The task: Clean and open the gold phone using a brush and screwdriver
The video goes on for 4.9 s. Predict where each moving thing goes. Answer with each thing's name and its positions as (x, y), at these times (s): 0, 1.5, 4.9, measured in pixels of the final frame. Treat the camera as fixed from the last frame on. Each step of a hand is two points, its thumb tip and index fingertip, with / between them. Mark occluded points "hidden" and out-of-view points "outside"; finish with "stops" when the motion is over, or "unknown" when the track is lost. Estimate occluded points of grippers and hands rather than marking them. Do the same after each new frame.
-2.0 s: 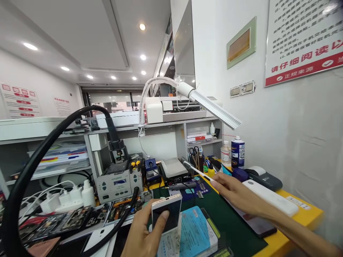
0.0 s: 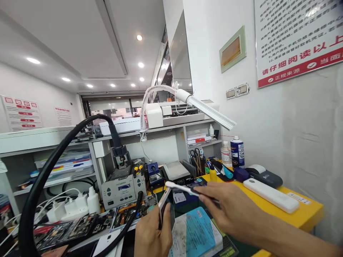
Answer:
gold phone: (166, 204) (175, 234) (168, 239)
white toothbrush with black grip: (191, 192) (209, 217) hidden
left hand: (167, 211)/(169, 206) (180, 232)/(191, 221) (179, 235)/(189, 224)
right hand: (202, 205)/(194, 208) (230, 211)/(219, 205) unknown

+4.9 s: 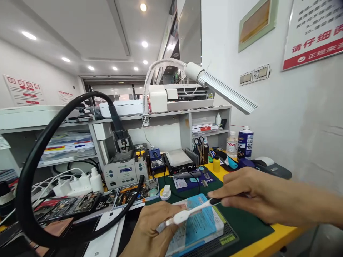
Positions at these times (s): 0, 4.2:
gold phone: (169, 223) (187, 219)

